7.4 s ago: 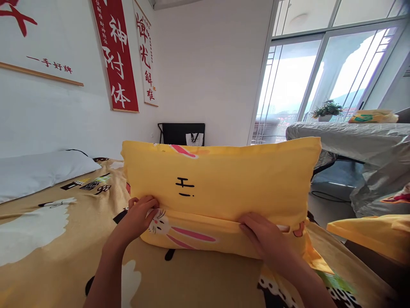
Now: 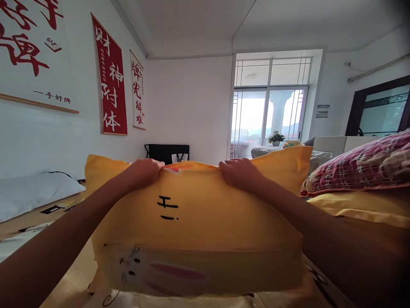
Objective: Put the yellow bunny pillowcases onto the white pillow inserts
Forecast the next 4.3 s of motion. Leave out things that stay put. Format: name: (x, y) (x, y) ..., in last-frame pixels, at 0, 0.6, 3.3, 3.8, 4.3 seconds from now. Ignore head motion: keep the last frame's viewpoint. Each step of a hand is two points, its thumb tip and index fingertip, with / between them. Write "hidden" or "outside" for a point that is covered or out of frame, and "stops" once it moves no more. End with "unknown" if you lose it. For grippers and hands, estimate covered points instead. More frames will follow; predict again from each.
pillow in yellow bunny pillowcase: (199, 229) (183, 220) (176, 241) (177, 229) (184, 227)
left hand: (155, 168)/(157, 172) (161, 160)/(142, 165) unknown
right hand: (228, 169)/(227, 172) (220, 155)/(225, 162) (269, 163)/(266, 172) (264, 173)/(266, 181) (261, 195)/(257, 201)

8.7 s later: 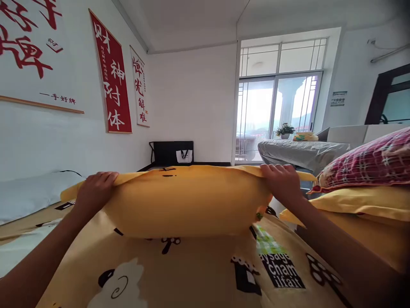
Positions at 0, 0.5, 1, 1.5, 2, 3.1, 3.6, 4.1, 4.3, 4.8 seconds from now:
pillow in yellow bunny pillowcase: (191, 201) (187, 235) (187, 239) (184, 239) (189, 231) (192, 240) stops
left hand: (107, 182)/(116, 176) (101, 178)/(102, 181) unknown
right hand: (267, 171)/(265, 173) (277, 165)/(273, 168) (286, 165)/(290, 172) (297, 156)/(297, 160) (272, 164)/(274, 170) (230, 185)/(229, 180) (197, 200)/(198, 205) (219, 198)/(219, 205) (226, 201)/(227, 207) (197, 199)/(195, 199)

